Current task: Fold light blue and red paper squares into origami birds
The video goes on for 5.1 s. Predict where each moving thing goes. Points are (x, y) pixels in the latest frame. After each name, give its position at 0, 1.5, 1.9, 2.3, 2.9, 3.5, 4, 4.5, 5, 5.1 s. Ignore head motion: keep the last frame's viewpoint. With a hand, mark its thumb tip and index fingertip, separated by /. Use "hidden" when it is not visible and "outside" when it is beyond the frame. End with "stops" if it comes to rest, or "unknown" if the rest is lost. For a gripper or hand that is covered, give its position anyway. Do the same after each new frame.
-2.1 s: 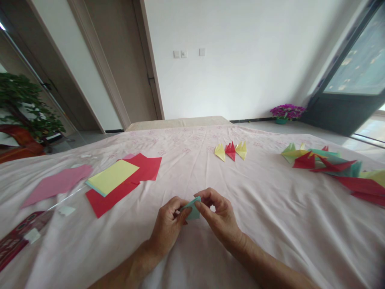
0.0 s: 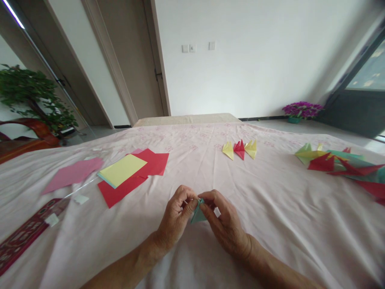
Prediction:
light blue folded origami paper: (199, 211) (200, 219) (200, 219) (201, 217) (202, 207) (198, 200) (198, 201) (199, 203) (201, 205) (202, 206)
left hand: (197, 198)/(197, 205) (198, 202)/(199, 209) (198, 203)/(200, 209) (199, 201)/(199, 205) (200, 201)/(201, 199) (198, 198)/(200, 195) (199, 205)/(203, 196) (198, 206)/(206, 199) (199, 205)/(200, 205) (201, 206)/(202, 205)
right hand: (202, 204)/(198, 202) (201, 204)/(201, 207) (201, 203)/(201, 208) (201, 203)/(201, 200) (202, 204)/(204, 205) (204, 201)/(202, 203) (203, 202)/(201, 202) (203, 203)/(202, 205) (204, 201)/(203, 206) (207, 197)/(207, 203)

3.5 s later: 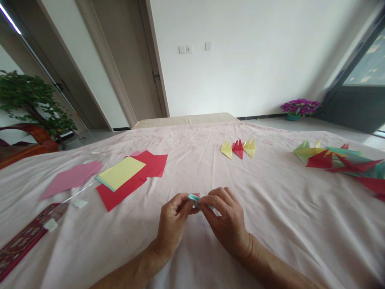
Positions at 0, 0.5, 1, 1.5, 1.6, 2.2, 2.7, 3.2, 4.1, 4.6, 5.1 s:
light blue folded origami paper: (196, 201) (197, 202) (198, 204) (199, 206) (201, 206) (195, 200) (195, 195) (194, 196) (189, 193) (190, 190) (193, 189)
left hand: (196, 199)/(198, 196) (197, 205)/(201, 197) (197, 207)/(204, 199) (197, 206)/(199, 206) (200, 206)/(200, 205) (195, 199)/(196, 201) (192, 199)/(193, 200) (188, 197)/(190, 200) (184, 198)/(186, 197) (185, 193)/(186, 193) (184, 193)/(185, 185)
right hand: (202, 202)/(200, 204) (201, 203)/(199, 202) (201, 204)/(200, 206) (202, 202)/(201, 207) (205, 197)/(205, 204) (197, 200)/(199, 202) (199, 197)/(202, 201) (197, 197)/(200, 202) (192, 193)/(193, 186) (195, 190)/(201, 180) (193, 191)/(198, 184)

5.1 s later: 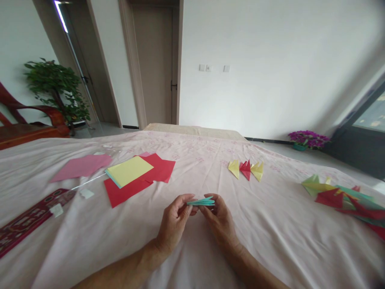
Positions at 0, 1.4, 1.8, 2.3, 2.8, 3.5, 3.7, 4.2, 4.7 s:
light blue folded origami paper: (202, 202) (202, 203) (197, 202) (197, 201) (198, 207) (197, 209) (196, 208) (197, 204) (198, 205)
left hand: (193, 204)/(193, 196) (198, 204)/(200, 202) (194, 203)/(195, 201) (193, 201)/(191, 202) (195, 205)/(191, 204) (195, 208)/(192, 205) (195, 209)/(193, 209) (196, 211)/(193, 212) (196, 208)/(192, 205)
right hand: (201, 204)/(205, 198) (203, 204)/(205, 194) (205, 202)/(206, 193) (202, 207)/(205, 200) (205, 208)/(207, 203) (203, 211)/(205, 214) (202, 214)/(202, 214) (199, 216)/(199, 216) (200, 213)/(198, 216)

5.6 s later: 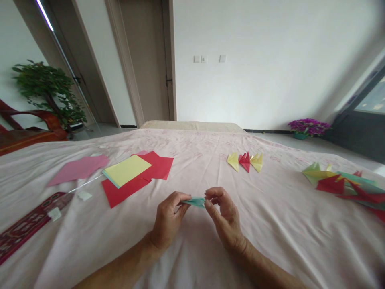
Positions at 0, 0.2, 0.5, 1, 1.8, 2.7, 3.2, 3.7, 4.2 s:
right hand: (206, 202)/(207, 195) (202, 203)/(206, 197) (200, 203)/(203, 199) (204, 203)/(205, 195) (203, 205)/(205, 191) (202, 201)/(204, 201) (200, 201)/(203, 203) stops

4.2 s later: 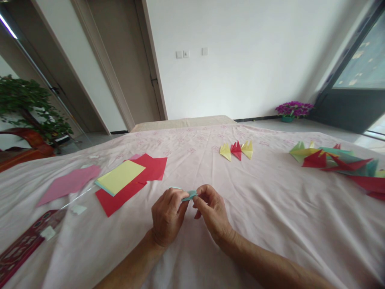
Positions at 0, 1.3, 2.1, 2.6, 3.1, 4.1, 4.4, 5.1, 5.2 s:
light blue folded origami paper: (189, 196) (187, 197) (191, 200) (184, 194) (187, 193) (190, 193) (190, 192) (200, 201) (199, 205)
left hand: (187, 198)/(189, 196) (195, 197)/(195, 198) (190, 194)/(195, 196) (182, 188)/(184, 188) (186, 192)/(184, 187) (186, 196)/(184, 185) (188, 202)/(188, 193) (185, 194)/(191, 195) (187, 192)/(194, 194)
right hand: (194, 197)/(196, 198) (191, 195)/(194, 198) (196, 190)/(194, 193) (191, 200)/(192, 199) (192, 199)/(192, 196) (196, 198)/(193, 187) (197, 197)/(195, 186) (208, 189)/(199, 187) (207, 193)/(195, 196)

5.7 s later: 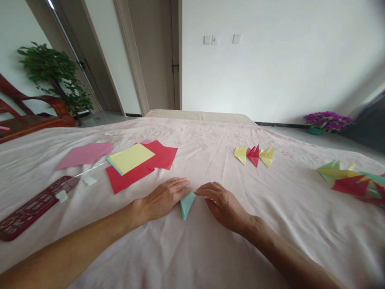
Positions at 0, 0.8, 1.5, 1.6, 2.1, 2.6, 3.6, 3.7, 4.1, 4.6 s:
light blue folded origami paper: (186, 204) (185, 202) (186, 201) (186, 201) (186, 198) (187, 196) (186, 199) stops
left hand: (181, 195)/(195, 191) (180, 201)/(185, 197) (180, 199)/(185, 195) (182, 198)/(184, 194) (182, 191)/(179, 190) (180, 189)/(181, 187) (185, 196)/(190, 193) (185, 196)/(191, 194) (184, 195)/(193, 195) (184, 197)/(193, 196)
right hand: (208, 199)/(192, 195) (192, 199)/(184, 197) (193, 195)/(192, 197) (193, 193)/(193, 197) (193, 193)/(195, 194) (193, 193)/(195, 191) (191, 192)/(187, 192) (191, 191)/(188, 189) (194, 188)/(187, 183) (196, 184)/(186, 181)

